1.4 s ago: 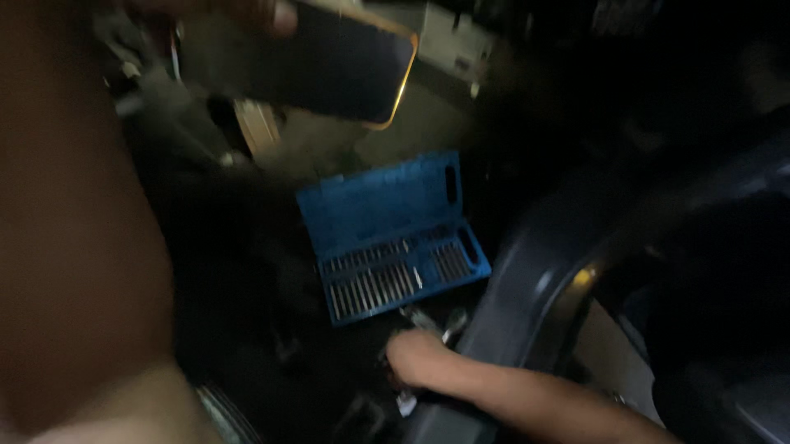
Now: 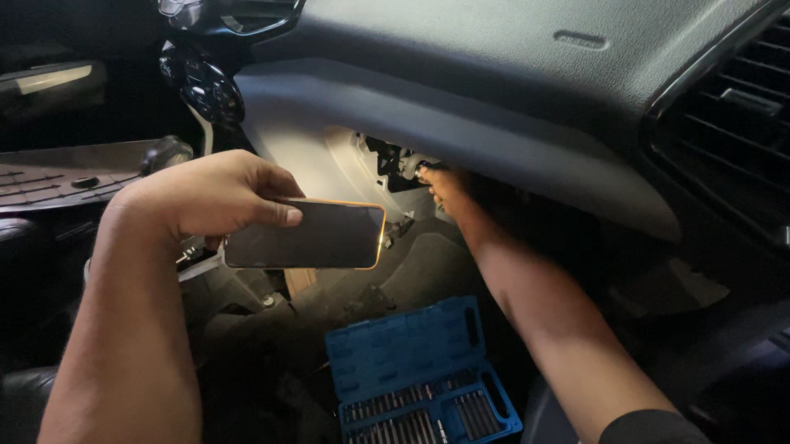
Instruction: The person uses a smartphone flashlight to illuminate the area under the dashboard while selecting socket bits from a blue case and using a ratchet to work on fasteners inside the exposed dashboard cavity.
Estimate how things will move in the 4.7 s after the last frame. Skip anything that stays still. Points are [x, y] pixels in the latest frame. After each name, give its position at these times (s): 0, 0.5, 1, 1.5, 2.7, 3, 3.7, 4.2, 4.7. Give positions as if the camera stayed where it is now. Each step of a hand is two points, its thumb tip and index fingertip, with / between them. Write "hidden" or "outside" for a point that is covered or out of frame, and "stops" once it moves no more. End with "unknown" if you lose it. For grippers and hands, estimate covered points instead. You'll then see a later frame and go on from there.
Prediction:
left hand: [302, 216]/[296, 193] [302, 216]/[295, 192] [298, 217]/[292, 194] [300, 220]/[297, 201] [295, 224]/[293, 204] [292, 231]/[292, 213] stops
right hand: [420, 169]/[424, 174] [426, 165]/[426, 172] [429, 174]/[428, 166] [422, 178]/[424, 169] [415, 177]/[423, 175] [411, 181]/[419, 177] [411, 184]/[414, 175] [423, 182]/[427, 173] [418, 173]/[422, 176]

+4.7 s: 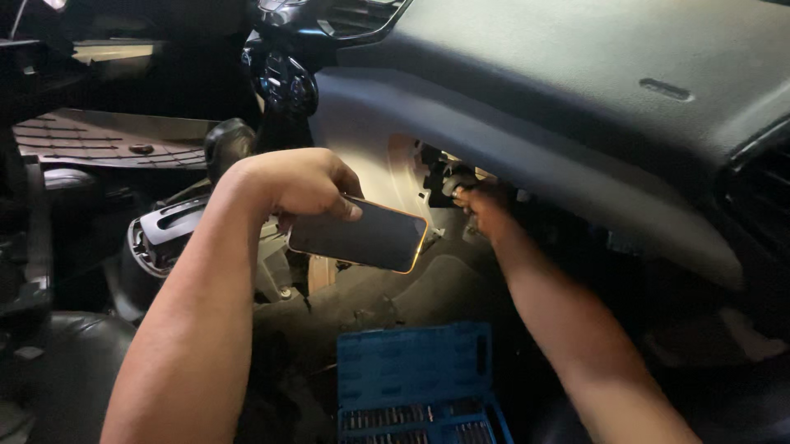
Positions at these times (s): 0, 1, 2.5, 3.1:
smartphone in orange case: [358, 234] [350, 234] [332, 246] [363, 271]
left hand: [356, 218]/[354, 202] [347, 219]/[351, 200] [345, 217]/[336, 204] [356, 277]/[352, 265]
right hand: [456, 189]/[458, 193] [449, 193]/[460, 187] [394, 429]/[387, 434] outside/[443, 441]

